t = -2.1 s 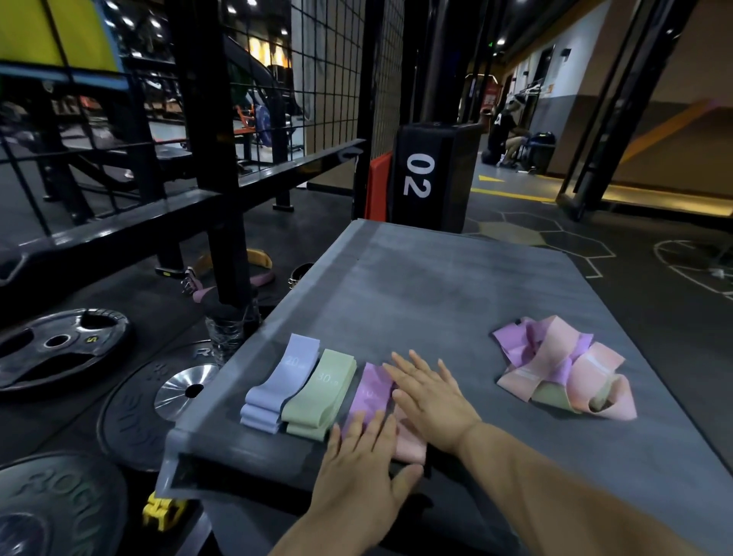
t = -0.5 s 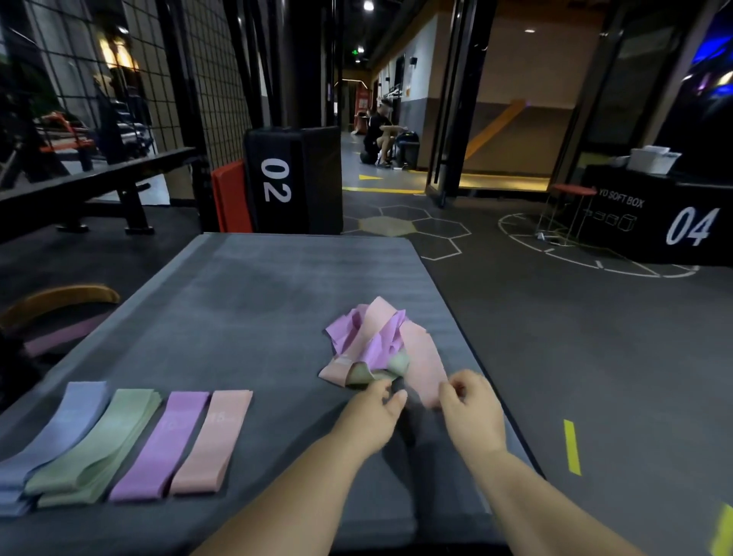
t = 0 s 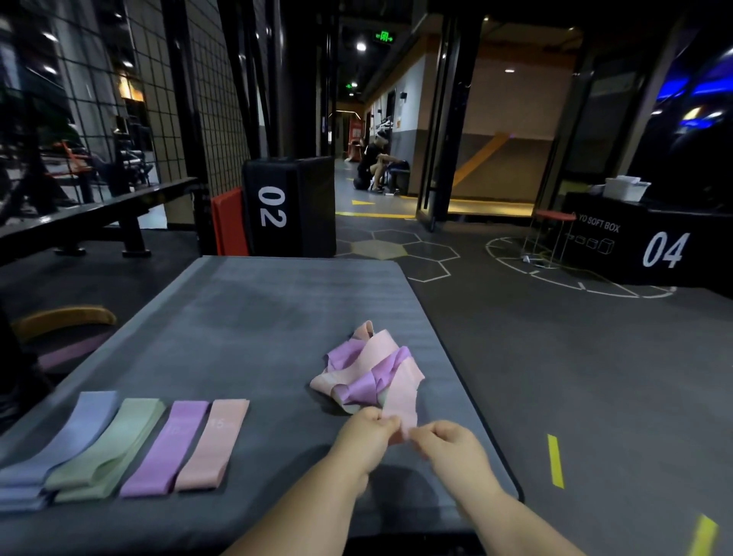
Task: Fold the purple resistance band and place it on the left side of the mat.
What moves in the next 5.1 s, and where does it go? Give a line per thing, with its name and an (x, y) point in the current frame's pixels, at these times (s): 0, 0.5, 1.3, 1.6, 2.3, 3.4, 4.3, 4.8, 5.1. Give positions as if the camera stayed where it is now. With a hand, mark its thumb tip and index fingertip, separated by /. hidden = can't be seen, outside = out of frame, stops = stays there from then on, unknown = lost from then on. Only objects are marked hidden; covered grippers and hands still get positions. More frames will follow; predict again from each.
pink resistance band: (368, 359) (370, 358) (350, 349) (334, 352) (329, 395) (303, 417) (370, 465) (379, 462) (375, 457)
peach-pink resistance band: (402, 395) (405, 403) (416, 361) (419, 376) stops
left hand: (396, 420)/(401, 427) (347, 395)/(350, 392) (306, 348)/(306, 358) (283, 342)/(284, 357) (292, 429)/(283, 425) (301, 434)/(298, 439) (299, 421)/(289, 413) (297, 427)/(293, 419) (284, 415)/(284, 429)
right hand: (409, 431)/(412, 450) (405, 402)/(413, 383) (377, 380)/(386, 352) (392, 376)/(400, 341) (353, 388)/(366, 350) (381, 391)/(374, 361) (427, 481)/(428, 486) (439, 447)/(448, 437) (449, 454)/(458, 448)

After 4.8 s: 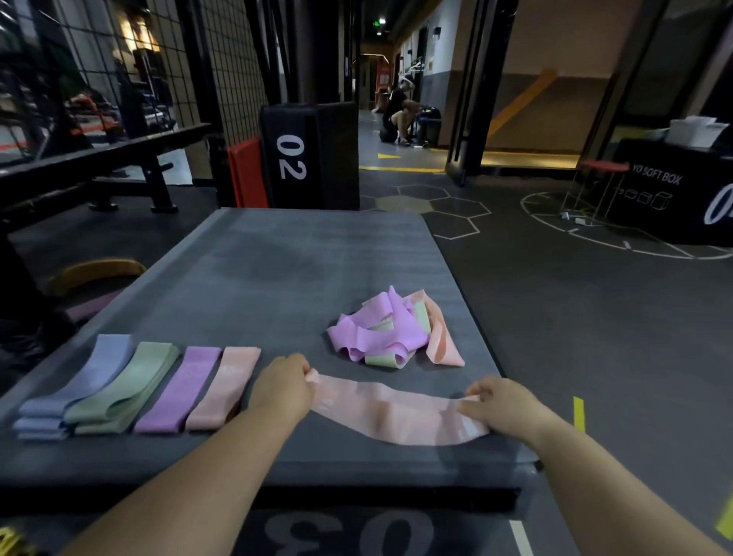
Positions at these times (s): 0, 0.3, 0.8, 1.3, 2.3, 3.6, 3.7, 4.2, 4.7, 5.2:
pink resistance band: (393, 415) (389, 412) (380, 420) (374, 407) (360, 411) (368, 403) (371, 403) (382, 404) (376, 416) (364, 422)
left hand: (307, 377)/(304, 369) (293, 365)/(293, 378) (284, 392)/(281, 404) (272, 392)/(277, 399) (255, 397)/(245, 379) (367, 421)/(359, 358) (364, 427)/(353, 358) (349, 418)/(343, 368) (337, 432)/(334, 389) (325, 442)/(314, 424)
right hand: (455, 404)/(466, 394) (465, 411)/(475, 406) (462, 406)/(489, 419) (465, 396)/(475, 406) (463, 417)/(458, 393) (382, 402)/(377, 406) (388, 400)/(386, 400) (420, 391)/(422, 389) (428, 407)/(428, 405) (409, 424)/(415, 426)

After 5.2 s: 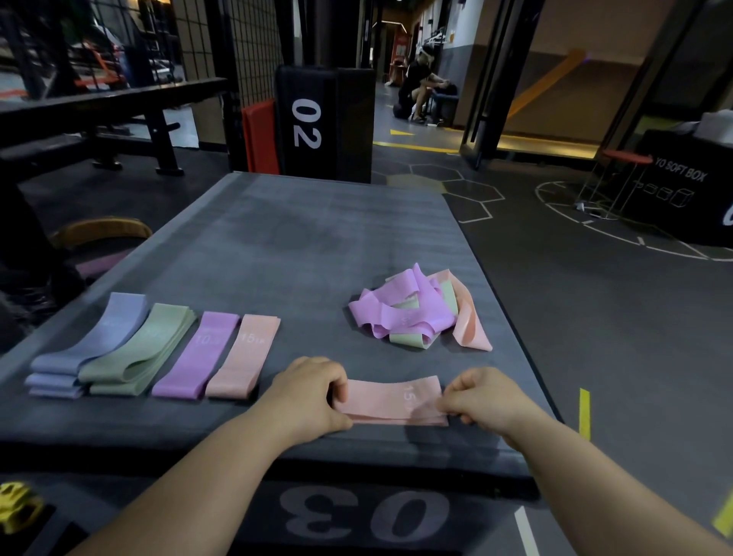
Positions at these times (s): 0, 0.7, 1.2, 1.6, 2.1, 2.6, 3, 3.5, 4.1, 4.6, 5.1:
pink resistance band: (392, 401) (390, 405) (394, 394) (422, 387) (435, 391) stops
left hand: (351, 418)/(341, 399) (351, 393)/(346, 366) (352, 394)/(353, 379) (378, 388)/(380, 398) (408, 396)/(395, 397) (404, 417)/(427, 410) (413, 410)/(422, 386) (411, 415)/(430, 382) (416, 420)/(431, 390) (416, 414)/(402, 410) (413, 415)/(393, 403)
right hand: (438, 406)/(445, 409) (442, 416)/(445, 403) (443, 395)/(444, 384) (469, 368)/(467, 358) (471, 358)/(462, 356) (461, 371)/(451, 359) (456, 368)/(443, 345) (450, 375)/(443, 348) (459, 368)/(443, 348) (463, 365)/(457, 362) (462, 358)/(470, 366)

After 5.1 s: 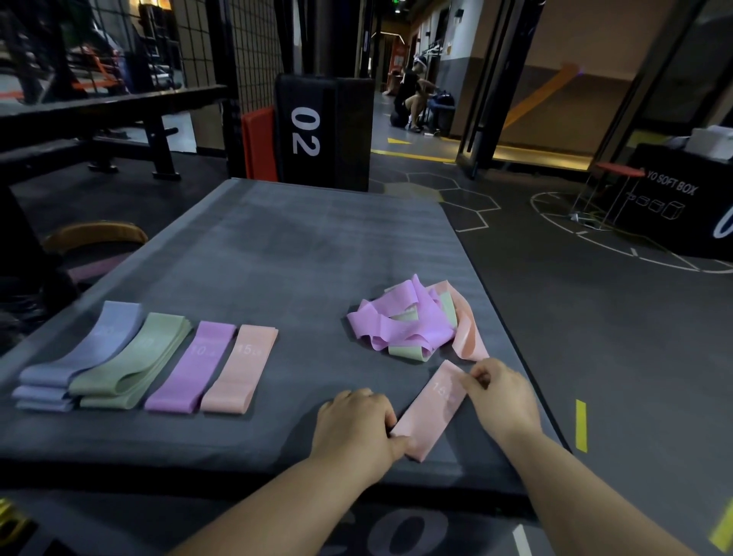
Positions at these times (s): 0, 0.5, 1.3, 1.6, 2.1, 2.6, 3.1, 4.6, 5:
pink resistance band: (432, 409) (424, 407) (241, 362) (221, 360) (219, 366) (225, 367) (227, 369) (220, 375) (226, 375)
left hand: (413, 430)/(393, 417) (404, 433)/(384, 415) (228, 392)/(217, 408) (213, 385)/(186, 393) (217, 389)/(176, 399) (218, 390)/(187, 407) (223, 391)/(198, 409) (230, 393)/(201, 406) (231, 395)/(203, 409)
right hand: (462, 371)/(470, 380) (452, 369)/(462, 376) (274, 317)/(285, 320) (254, 313)/(266, 316) (254, 323)/(262, 328) (261, 324)/(267, 326) (260, 332)/(261, 330) (230, 350)/(243, 324) (249, 351)/(246, 324)

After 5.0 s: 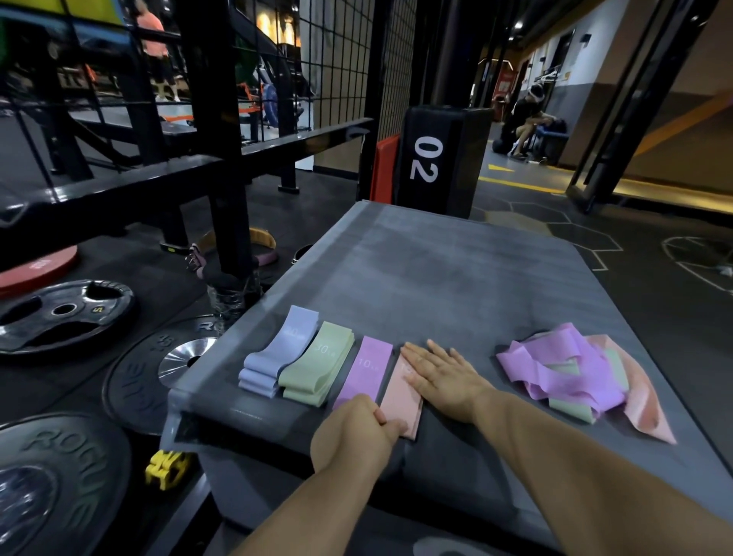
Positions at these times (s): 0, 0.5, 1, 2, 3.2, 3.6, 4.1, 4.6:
pink resistance band: (402, 395) (402, 394) (421, 383) stops
purple resistance band: (554, 370) (554, 370) (554, 370) (561, 370) (585, 366) (543, 350) (521, 367) (523, 377)
purple resistance band: (594, 368) (594, 368) (594, 368) (594, 368) (594, 368) (594, 368) (551, 391) (579, 378)
green resistance band: (572, 409) (572, 409) (572, 409) (572, 409) (572, 409) (590, 383) (585, 368) (600, 337)
left hand: (404, 415)/(378, 423) (399, 410)/(376, 417) (463, 389)/(442, 398) (542, 377)/(532, 354) (540, 345)/(549, 353) (516, 308)/(514, 328) (499, 365)/(488, 363) (500, 404)/(493, 396)
right hand: (409, 374)/(402, 346) (409, 373)/(402, 343) (500, 384)/(500, 377) (609, 402)/(605, 400) (668, 386)/(655, 370) (566, 421)/(617, 363) (576, 375)/(572, 368) (594, 381)/(587, 344)

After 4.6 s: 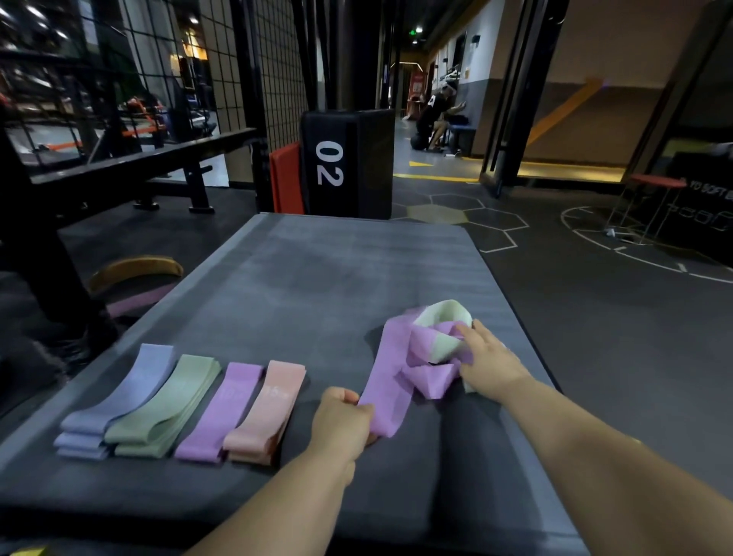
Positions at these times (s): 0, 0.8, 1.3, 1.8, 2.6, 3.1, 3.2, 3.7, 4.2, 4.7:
purple resistance band: (391, 373) (402, 400) (380, 403) (421, 405) (448, 472) (452, 474) (451, 475) (459, 438) (441, 452) (435, 475)
purple resistance band: (432, 365) (450, 415) stops
green resistance band: (443, 321) (453, 361) stops
left hand: (367, 406)/(360, 399) (395, 437)/(375, 424) (366, 456)/(363, 453) (352, 464)/(363, 463) (327, 452)/(331, 421) (333, 439)/(340, 429) (331, 437)/(339, 438) (355, 412)/(343, 425) (330, 424)/(325, 421) (322, 444)/(324, 426)
right hand: (461, 362)/(455, 326) (394, 392)/(389, 403) (374, 324)/(380, 337) (458, 312)/(465, 321) (566, 453)/(557, 438) (556, 462)/(559, 464) (555, 462)/(560, 467) (569, 421)/(561, 423) (545, 452)/(548, 431) (542, 479)/(539, 441)

